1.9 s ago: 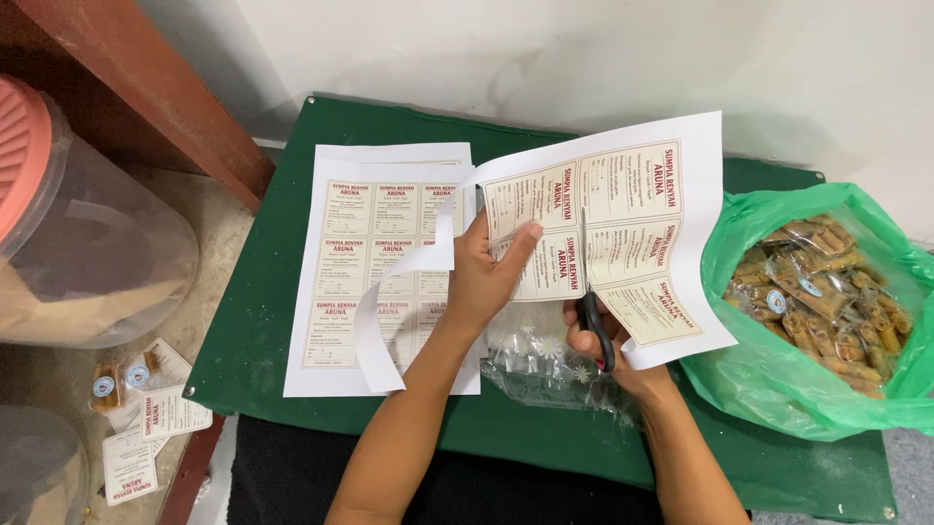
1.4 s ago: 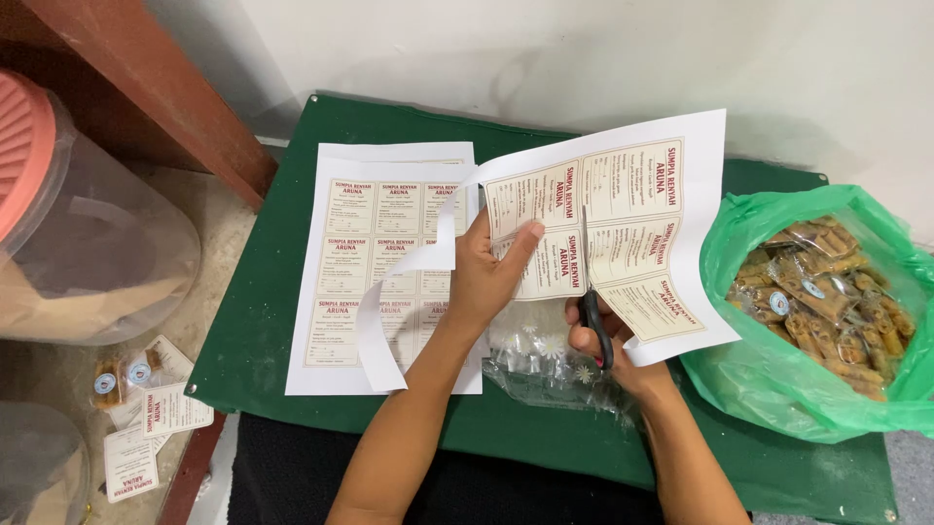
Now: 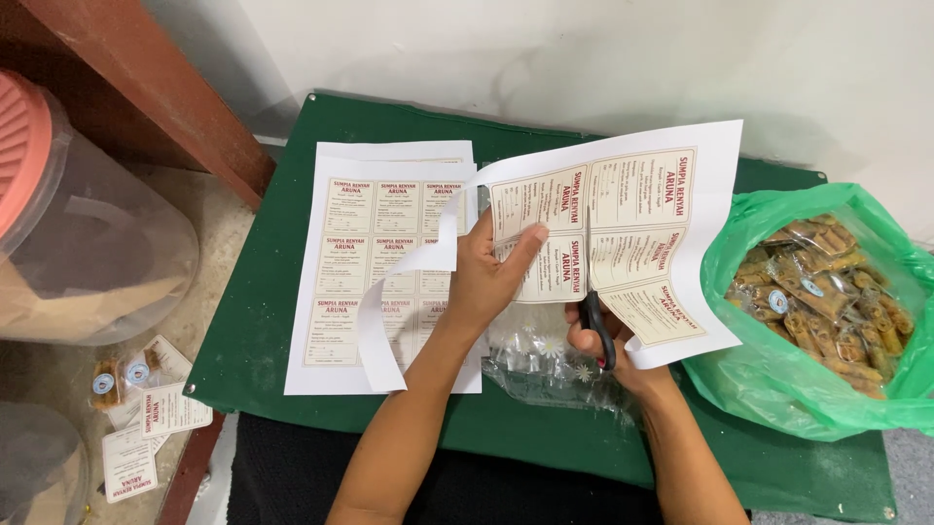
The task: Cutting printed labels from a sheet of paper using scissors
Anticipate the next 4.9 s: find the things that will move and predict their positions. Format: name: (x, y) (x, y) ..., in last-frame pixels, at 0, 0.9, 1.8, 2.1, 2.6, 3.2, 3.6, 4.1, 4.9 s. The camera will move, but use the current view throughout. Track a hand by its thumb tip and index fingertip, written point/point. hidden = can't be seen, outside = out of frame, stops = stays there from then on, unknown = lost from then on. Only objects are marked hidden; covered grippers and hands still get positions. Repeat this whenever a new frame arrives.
partly cut sheet of printed labels: (619, 232) (621, 234) (621, 234) (624, 238) (624, 237) (625, 241) (625, 242) (623, 250) (617, 254)

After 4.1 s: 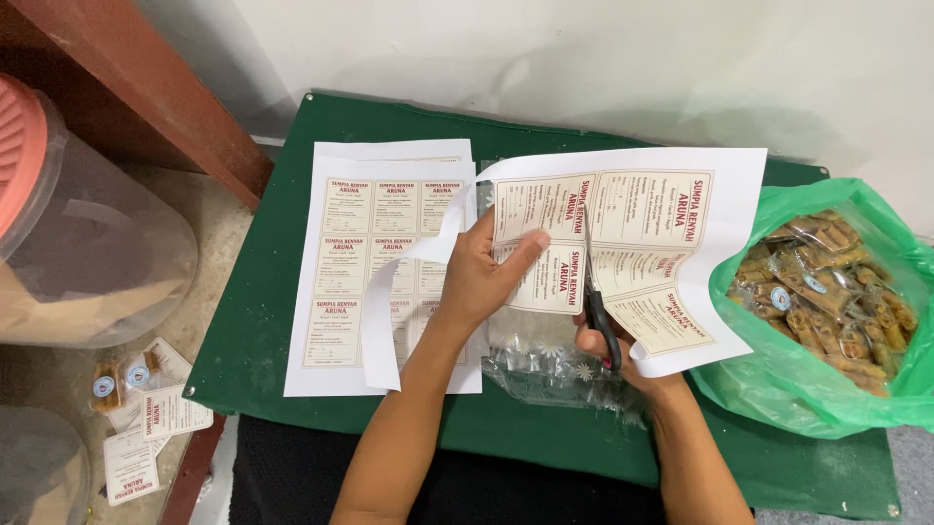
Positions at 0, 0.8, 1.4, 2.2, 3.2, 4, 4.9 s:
black and pink scissors: (594, 298) (593, 303) (595, 311) (606, 298) (580, 281) (596, 298) (591, 305)
partly cut sheet of printed labels: (623, 248) (617, 252) (609, 253) (626, 236) (613, 228) (614, 233) (606, 243)
left hand: (546, 238)/(538, 222) (542, 240)/(536, 218) (538, 247)/(535, 220) (507, 224)/(523, 188) (550, 231)/(544, 214) (554, 240)/(548, 219) (547, 252)/(544, 218)
right hand: (575, 327)/(579, 314) (566, 332)/(572, 318) (581, 356)/(588, 340) (591, 336)/(590, 327) (546, 312)/(564, 302) (576, 339)/(577, 321) (574, 345)/(579, 327)

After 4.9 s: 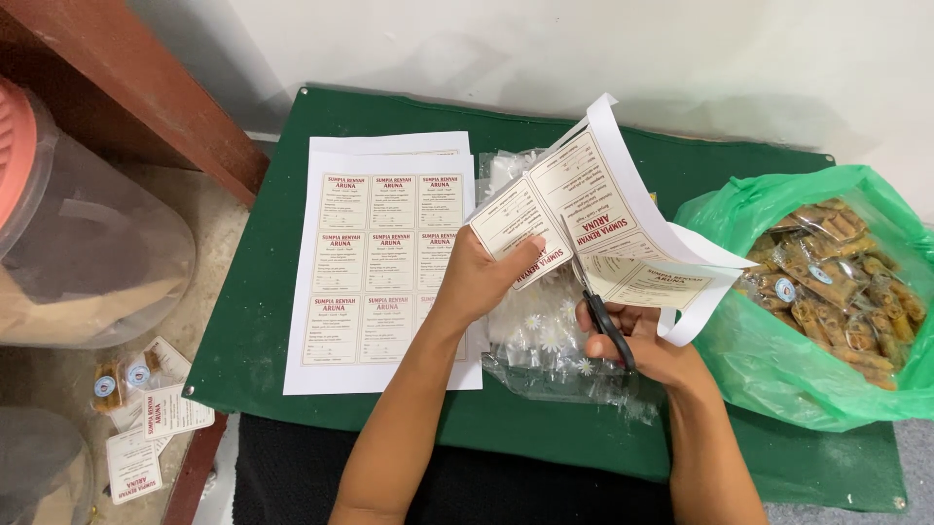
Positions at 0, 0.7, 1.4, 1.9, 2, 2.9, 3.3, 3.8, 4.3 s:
left hand: (545, 246)/(542, 211) (546, 253)/(545, 220) (549, 259)/(548, 226) (549, 260)/(548, 227) (548, 261)/(547, 228) (547, 257)/(550, 225) (543, 238)/(537, 188) (558, 251)/(546, 199) (561, 252)/(552, 199)

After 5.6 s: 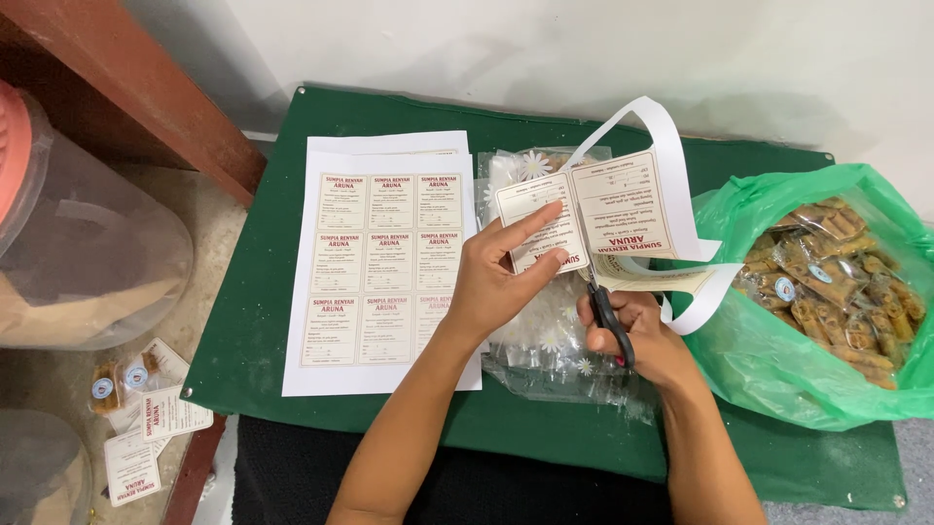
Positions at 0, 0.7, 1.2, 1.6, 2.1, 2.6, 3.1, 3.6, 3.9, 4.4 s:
left hand: (564, 257)/(557, 203) (567, 260)/(560, 206) (568, 258)/(558, 203) (563, 264)/(558, 212) (568, 263)/(563, 211) (569, 267)/(568, 216) (569, 269)/(568, 217) (566, 263)/(563, 208) (569, 265)/(569, 211) (570, 271)/(573, 214)

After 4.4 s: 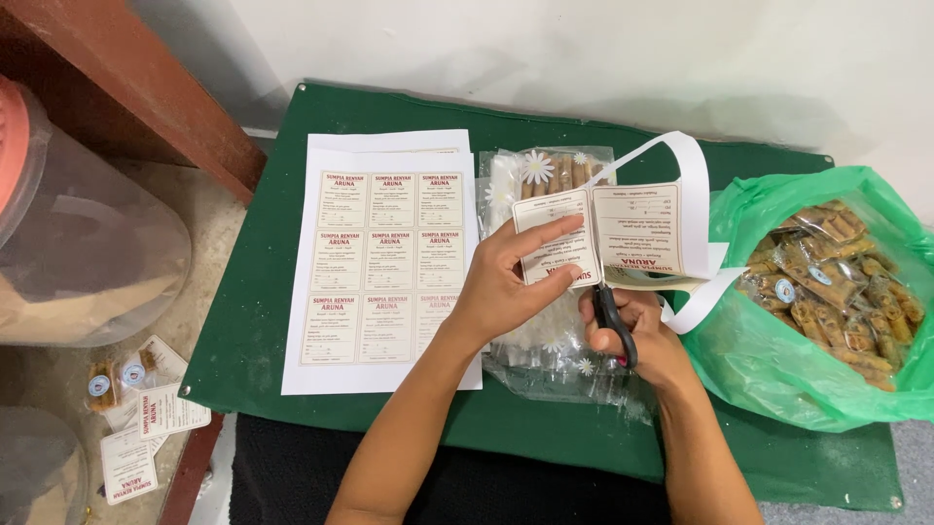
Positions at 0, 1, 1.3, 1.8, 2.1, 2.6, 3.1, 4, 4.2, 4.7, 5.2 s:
black and pink scissors: (604, 293) (603, 293) (591, 294) (555, 308) (700, 369) (652, 287) (545, 325) (590, 309) (585, 300) (581, 274) (587, 282)
partly cut sheet of printed labels: (638, 246) (636, 235) (618, 226) (584, 240) (573, 245) (587, 266) (580, 271) (564, 261) (560, 260) (577, 256) (584, 261)
left hand: (573, 271)/(576, 213) (572, 268)/(571, 211) (550, 256)/(545, 211) (517, 217)/(512, 179) (512, 221)/(519, 184) (547, 233)/(560, 197) (542, 221)/(572, 216) (542, 215)/(551, 175) (544, 220)/(551, 179) (554, 235)/(558, 181) (560, 243)/(565, 185)
right hand: (582, 337)/(582, 319) (600, 345)/(573, 321) (615, 354)/(555, 339) (597, 337)/(514, 352) (815, 458)/(638, 414) (615, 337)/(592, 296) (517, 374)/(528, 334) (580, 341)/(571, 348) (581, 331)/(570, 342) (564, 309)/(561, 307) (570, 319)/(567, 309)

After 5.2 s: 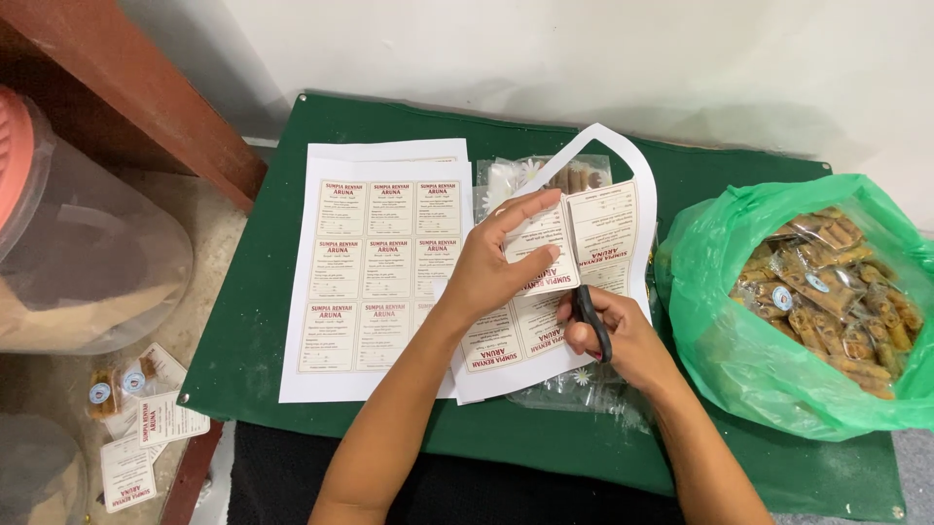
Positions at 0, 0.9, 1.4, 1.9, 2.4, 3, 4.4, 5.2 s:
left hand: (554, 253)/(558, 195) (555, 256)/(559, 195) (557, 259)/(563, 197) (557, 259)/(555, 194) (553, 261)/(545, 217) (555, 265)/(549, 217) (562, 265)/(573, 234) (566, 265)/(576, 222)

